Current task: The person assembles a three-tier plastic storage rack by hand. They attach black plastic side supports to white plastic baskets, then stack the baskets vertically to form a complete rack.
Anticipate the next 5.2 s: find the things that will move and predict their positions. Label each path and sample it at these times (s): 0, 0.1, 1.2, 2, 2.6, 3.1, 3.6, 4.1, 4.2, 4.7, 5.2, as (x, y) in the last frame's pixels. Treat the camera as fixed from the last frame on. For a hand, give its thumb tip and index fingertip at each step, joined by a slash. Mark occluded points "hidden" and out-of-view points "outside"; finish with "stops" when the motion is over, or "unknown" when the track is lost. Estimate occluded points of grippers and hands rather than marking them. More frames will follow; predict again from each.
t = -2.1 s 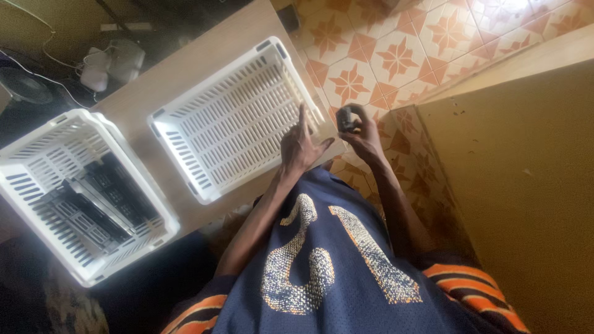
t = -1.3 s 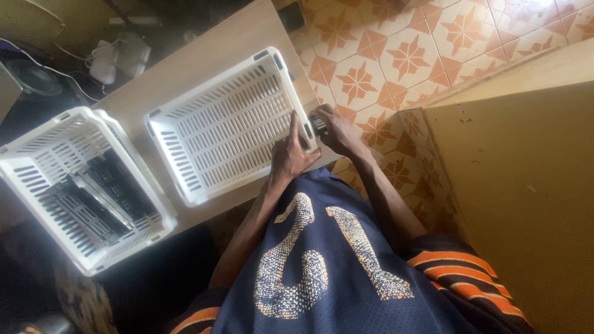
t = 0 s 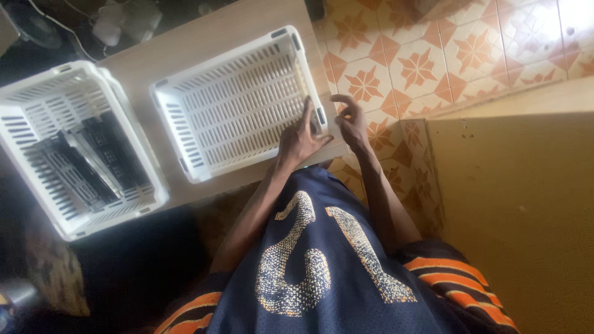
white slotted basket with wheels: (239, 106) (238, 108) (247, 97) stops
black L-shaped corner support: hidden hidden (54, 176) (146, 123) (213, 86) (270, 18) outside outside outside outside (304, 9)
left hand: (331, 140)/(304, 98) (324, 142)/(303, 106) (102, 168)/(74, 170) (164, 158)/(155, 152) (180, 118)/(174, 105) (250, 31)/(249, 27) (279, 1)/outside outside outside outside outside
right hand: (338, 122)/(332, 98) (341, 112)/(338, 91) (177, 153)/(169, 146) (164, 153)/(179, 131) (222, 107)/(224, 89) (273, 36)/(276, 21) (299, 2)/(303, 3) outside/(306, 8) outside/(307, 8) (306, 13)/(314, 17) (310, 25)/(311, 24)

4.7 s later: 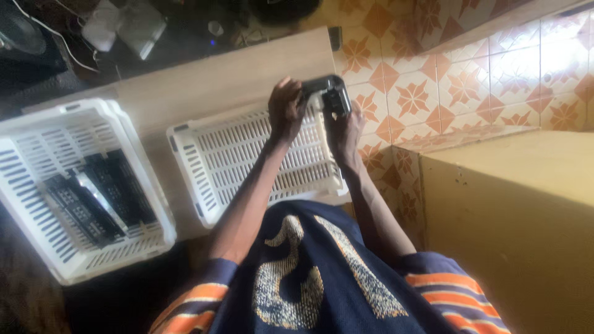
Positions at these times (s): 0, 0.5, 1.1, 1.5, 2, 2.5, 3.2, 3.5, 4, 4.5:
black L-shaped corner support: (325, 95) (327, 106) (332, 91) (336, 85) stops
black L-shaped corner support: (84, 208) (84, 208) (84, 208) (84, 208) (84, 208) (91, 216) (120, 201) (137, 180) (158, 130) (140, 116)
left hand: (309, 87)/(308, 87) (309, 92)/(314, 91) (307, 99)/(306, 91) (249, 156)/(249, 145) (190, 194)/(192, 189) (95, 223)/(56, 229) (122, 218)/(115, 216) (127, 200)/(132, 196) (151, 159)/(143, 153) (152, 142)/(152, 135)
right hand: (327, 104)/(333, 106) (328, 112)/(330, 111) (332, 107)/(337, 108) (311, 146)/(327, 130) (204, 172)/(200, 165) (164, 209)/(162, 205) (136, 211)/(146, 206) (154, 193)/(152, 177) (174, 132)/(173, 128) (164, 109)/(167, 108)

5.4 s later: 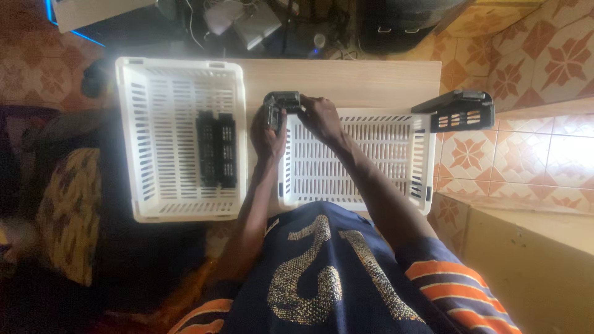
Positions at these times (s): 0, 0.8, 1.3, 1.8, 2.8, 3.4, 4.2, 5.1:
black L-shaped corner support: (281, 106) (290, 124) (298, 110) (299, 118) stops
flat black slotted support: (207, 148) (207, 148) (207, 148) (220, 158) (219, 159) (255, 171) (382, 211) (460, 203)
left hand: (282, 113)/(275, 111) (286, 117)/(285, 114) (300, 123)/(287, 108) (242, 163)/(238, 159) (222, 175)/(223, 169) (236, 188)/(236, 181) (351, 226)/(357, 218) (449, 232)/(465, 209)
right hand: (299, 105)/(293, 99) (303, 117)/(297, 116) (307, 110)/(310, 110) (316, 133)/(322, 120) (220, 197)/(223, 182) (254, 200)/(247, 190) (380, 226)/(379, 219) (481, 228)/(475, 227)

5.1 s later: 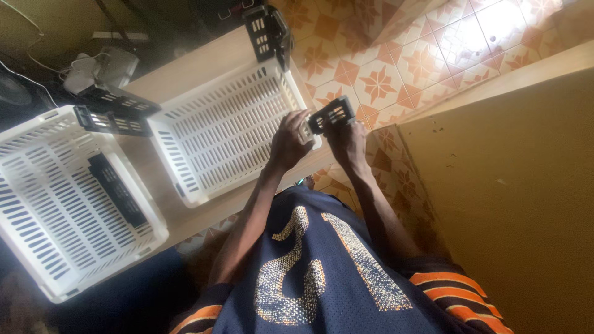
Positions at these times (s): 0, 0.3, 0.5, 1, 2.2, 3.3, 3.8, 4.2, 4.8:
flat black slotted support: (330, 115) (321, 125) (321, 129) (321, 139) (323, 127) stops
flat black slotted support: (117, 190) (117, 190) (117, 190) (117, 190) (117, 190) (112, 206) (99, 211) (118, 217) (110, 216)
left hand: (314, 139)/(307, 110) (320, 134)/(317, 113) (317, 136)/(317, 118) (321, 142)/(319, 124) (241, 208)/(242, 199) (107, 223)/(105, 223) (111, 222)/(103, 211) (112, 219)/(100, 203) (126, 205)/(109, 205)
right hand: (326, 117)/(327, 120) (317, 130)/(321, 135) (318, 132)/(325, 138) (320, 137)/(321, 141) (257, 188)/(256, 184) (120, 234)/(117, 230) (116, 216)/(117, 210) (146, 202)/(147, 202) (203, 206)/(195, 195)

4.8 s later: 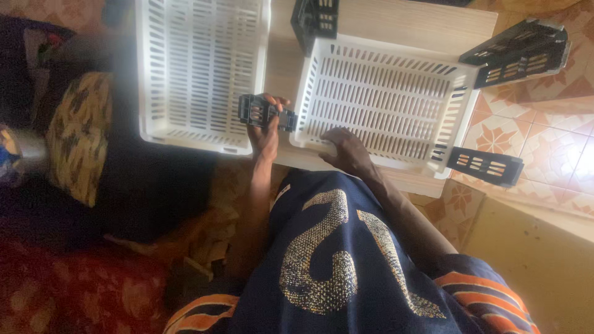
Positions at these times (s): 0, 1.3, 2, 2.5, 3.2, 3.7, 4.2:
flat black slotted support: (267, 113) (286, 142) (279, 135) stops
white slotted basket: (203, 67) (203, 67) (203, 67) (203, 67) (205, 68) (264, 109) (319, 159)
left hand: (283, 113)/(274, 104) (290, 121)/(295, 121) (276, 154)/(260, 138) (196, 149)/(198, 148) (203, 141)/(209, 142) (195, 153)/(192, 140) (205, 150)/(209, 114)
right hand: (322, 155)/(323, 141) (326, 155)/(316, 147) (294, 157)/(298, 156) (236, 174)/(239, 174) (235, 171)/(238, 166) (300, 182)/(328, 172) (419, 241)/(438, 247)

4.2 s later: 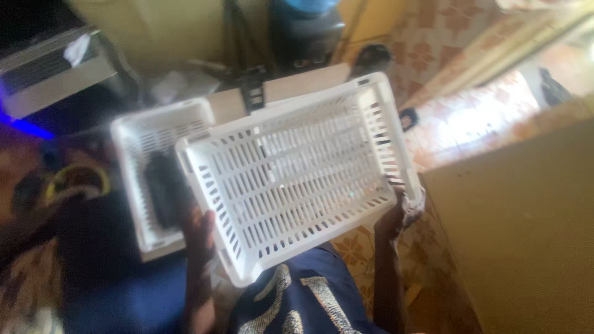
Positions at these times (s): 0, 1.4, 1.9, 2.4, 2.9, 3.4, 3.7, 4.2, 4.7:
white slotted basket: (299, 176) (329, 124) (339, 121) (338, 121) (339, 120) (330, 121) (309, 111) (314, 124) (313, 116)
left hand: (210, 214)/(197, 188) (234, 137)/(240, 129) (222, 87)/(245, 89) (236, 85)/(268, 91) (260, 91)/(272, 88) (241, 76)/(252, 73) (241, 100)/(229, 75) (250, 134)/(235, 107) (306, 133)/(300, 116)
right hand: (398, 187)/(411, 185) (417, 94)/(421, 86) (275, 85)/(262, 74) (270, 87)/(258, 77) (275, 84)/(261, 73) (309, 90)/(307, 80) (387, 100)/(386, 94) (410, 136)/(404, 113) (394, 141)/(383, 119)

